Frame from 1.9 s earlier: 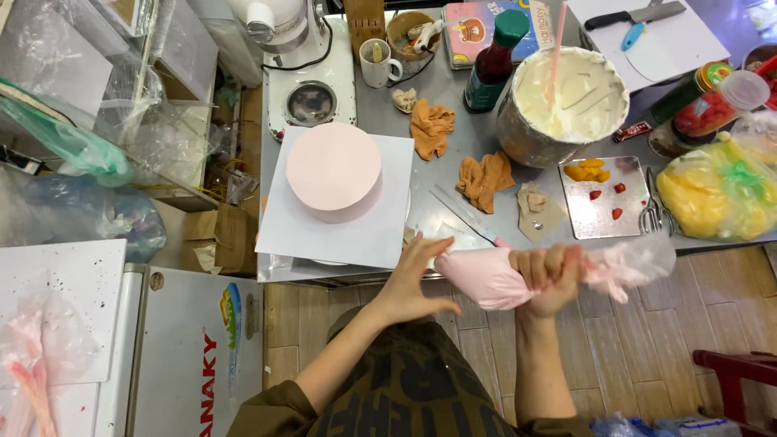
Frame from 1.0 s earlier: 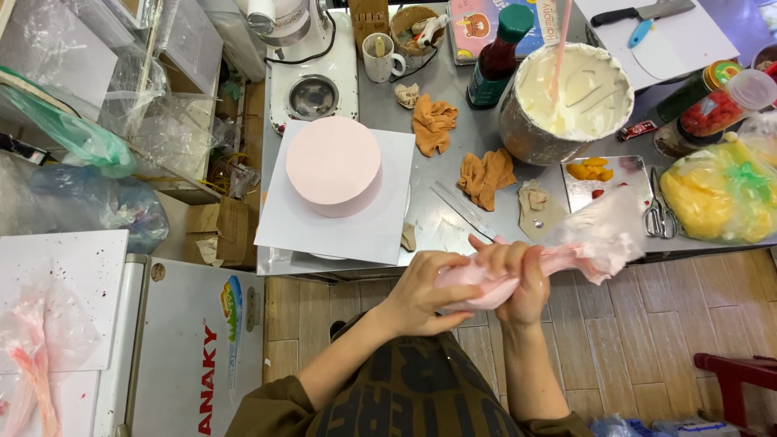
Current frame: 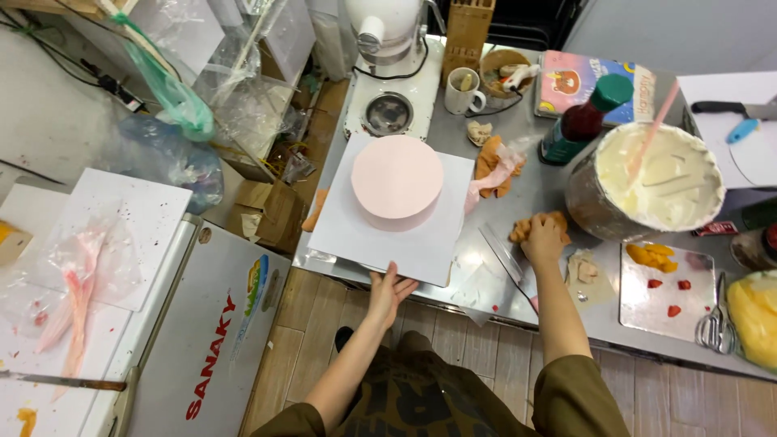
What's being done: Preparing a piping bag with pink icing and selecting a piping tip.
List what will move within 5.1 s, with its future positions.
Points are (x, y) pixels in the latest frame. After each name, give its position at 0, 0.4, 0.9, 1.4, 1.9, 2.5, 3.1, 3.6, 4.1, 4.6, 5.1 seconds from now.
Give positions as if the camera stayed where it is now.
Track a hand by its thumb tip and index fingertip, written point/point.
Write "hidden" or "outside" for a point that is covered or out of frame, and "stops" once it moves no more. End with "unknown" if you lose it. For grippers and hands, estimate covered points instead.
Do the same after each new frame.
orange cloth: (538, 228) (524, 258) (378, 375) (277, 348) (184, 359) (277, 305) (467, 303) (497, 284) (522, 264) (506, 199) (506, 199)
pink cake on white square board: (397, 185) (397, 167) stops
pink-handled icing spatula: (510, 269) (510, 269) (510, 269) (510, 269) (510, 269) (510, 269) (510, 269) (510, 269) (510, 269) (510, 269) (513, 248)
small crumpled beige rag: (443, 256) (443, 256) (443, 256) (443, 256) (443, 256) (443, 256) (443, 256) (443, 256) (443, 256) (435, 240) (565, 247)
left hand: (391, 261)/(376, 259) (412, 278)/(398, 274) (468, 313)/(458, 270) (407, 299)/(411, 260) (348, 297)/(373, 255) (393, 274)/(404, 264) (400, 325)/(429, 280) (487, 258)/(491, 287) (497, 272)/(494, 253) (439, 256)/(438, 243) (516, 271)/(518, 245)
right hand: (521, 244)/(531, 219) (548, 254)/(552, 235) (466, 312)/(475, 285) (424, 307)/(432, 267) (392, 293)/(393, 256) (321, 343)/(346, 303) (504, 297)/(510, 289) (512, 327)/(510, 316) (517, 264)/(523, 254) (492, 239)/(521, 207) (506, 294)/(504, 271)

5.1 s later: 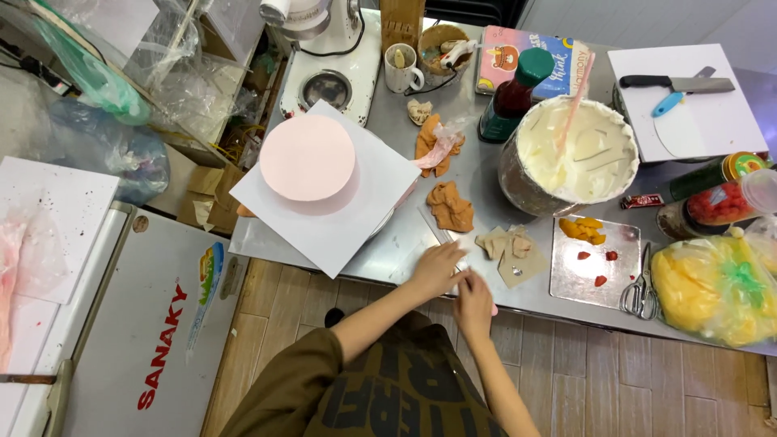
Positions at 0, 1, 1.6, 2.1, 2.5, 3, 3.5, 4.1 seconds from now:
piping bag filled with pink icing: (435, 153) (435, 153) (431, 168) (443, 212) hidden hidden hidden hidden
pink-handled icing spatula: (454, 256) (472, 260) (465, 295) hidden hidden hidden hidden hidden
used piping bags with pink residue: (8, 273) (8, 273) (8, 273) (8, 273) (8, 273) outside outside outside
long wooden-handled knife: (17, 379) (17, 379) (17, 379) (17, 379) (17, 379) (17, 379) (17, 379) outside
left hand: (464, 275)/(465, 248) (433, 293)/(432, 264) (380, 306)/(376, 293) (279, 379)/(274, 369) (81, 405)/(62, 393) outside outside (69, 386)/(32, 424)
right hand: (457, 298)/(453, 275) (467, 285)/(479, 265) (443, 193)/(440, 195) unknown

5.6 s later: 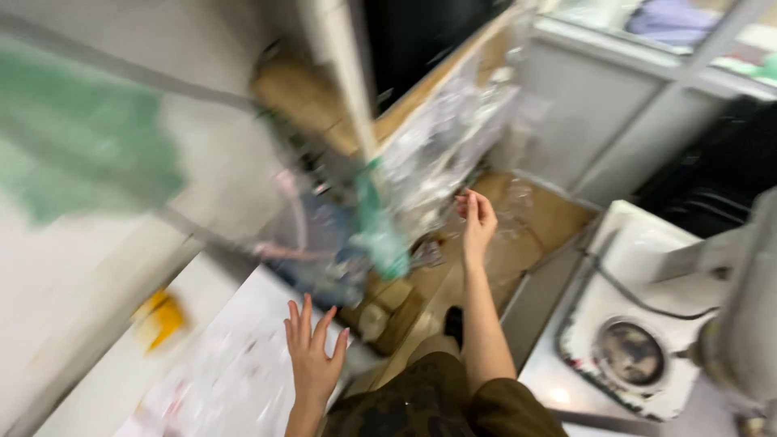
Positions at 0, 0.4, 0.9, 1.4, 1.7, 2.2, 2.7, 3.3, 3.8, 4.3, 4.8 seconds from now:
left hand: (345, 329)/(332, 307) (512, 193)/(515, 164) (544, 108)/(548, 82) (556, 25)/(545, 1) (563, 9)/outside outside outside outside stops
right hand: (470, 199)/(465, 194) (602, 126)/(594, 129) (648, 56)/(639, 52) outside outside outside outside outside outside outside outside

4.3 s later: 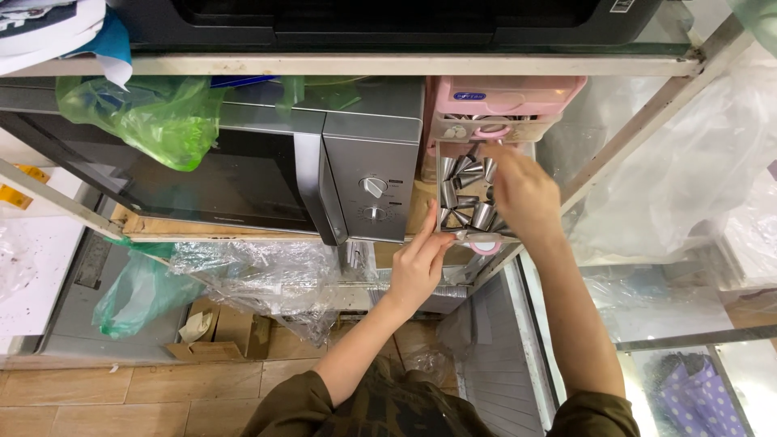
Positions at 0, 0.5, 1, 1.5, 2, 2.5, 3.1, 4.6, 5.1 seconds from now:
right hand: (488, 177)/(480, 157) (484, 178)/(480, 165) (493, 192)/(500, 174) (509, 192)/(497, 177) (510, 203)/(502, 191) (504, 198)/(504, 180) (491, 210)/(496, 199) (459, 230)/(460, 217) (474, 194)/(480, 184)

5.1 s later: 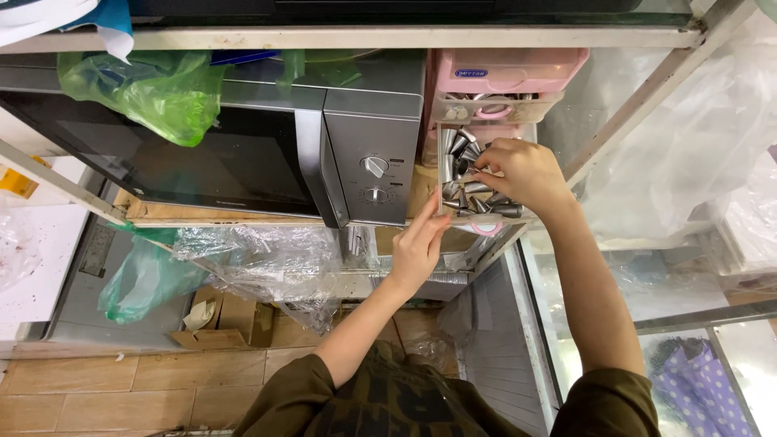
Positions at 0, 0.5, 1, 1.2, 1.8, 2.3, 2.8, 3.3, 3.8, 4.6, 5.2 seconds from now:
clear drawer of piping tips with pink ring handle: (495, 107) (495, 107) (495, 107) (495, 107) (495, 107) (495, 107) (499, 106) (494, 116) (490, 156) (492, 167) (489, 170)
left hand: (445, 224)/(444, 219) (446, 224)/(443, 220) (444, 223)/(442, 219) (445, 223)/(442, 219) (445, 224)/(442, 219) (444, 223)/(441, 219) (446, 223)/(441, 219) (445, 222)/(442, 218) (440, 211)/(419, 195) (443, 222)/(439, 203) (442, 222)/(440, 205)
right hand: (475, 178)/(481, 167) (470, 200)/(471, 188) (477, 204)/(477, 195) (463, 209)/(463, 198) (465, 200)/(473, 189) (481, 170)/(485, 155) (506, 138)/(500, 123) (504, 120)/(510, 120) (503, 202)/(504, 207) (474, 168)/(466, 158) (483, 143)/(483, 130)

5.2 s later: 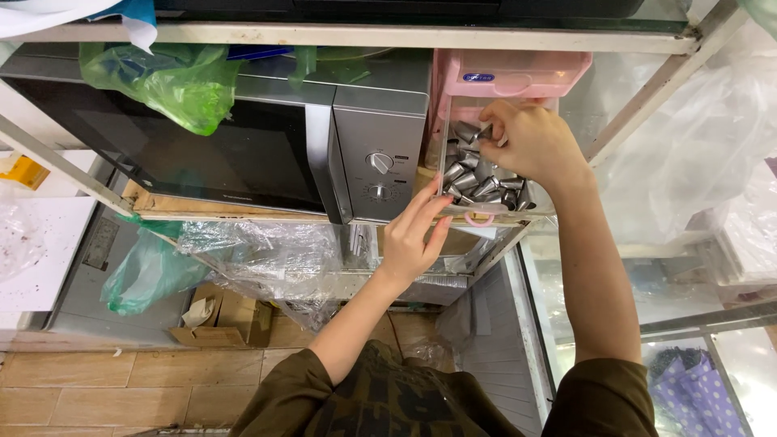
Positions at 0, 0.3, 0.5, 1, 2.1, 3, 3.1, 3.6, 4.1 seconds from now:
clear drawer of piping tips with pink ring handle: (495, 164) (495, 163) (493, 163) (493, 165) (495, 165) (496, 159) (496, 159) (496, 160) (489, 138)
metal piping tip: hidden hidden hidden hidden hidden hidden (483, 127) (490, 133) (522, 124)
left hand: (448, 215)/(447, 198) (446, 216)/(445, 198) (446, 215)/(445, 198) (445, 217)/(446, 200) (445, 216)/(448, 199) (441, 214)/(447, 198) (441, 213)/(447, 197) (443, 214)/(447, 198) (460, 192)/(449, 158)
right hand: (488, 139)/(489, 126) (508, 144)/(507, 139) (533, 176)/(531, 167) (523, 164)/(508, 156) (494, 176)/(481, 160) (468, 159)/(472, 143) (466, 162)/(468, 145) (485, 142)/(492, 136) (538, 123)/(535, 132)

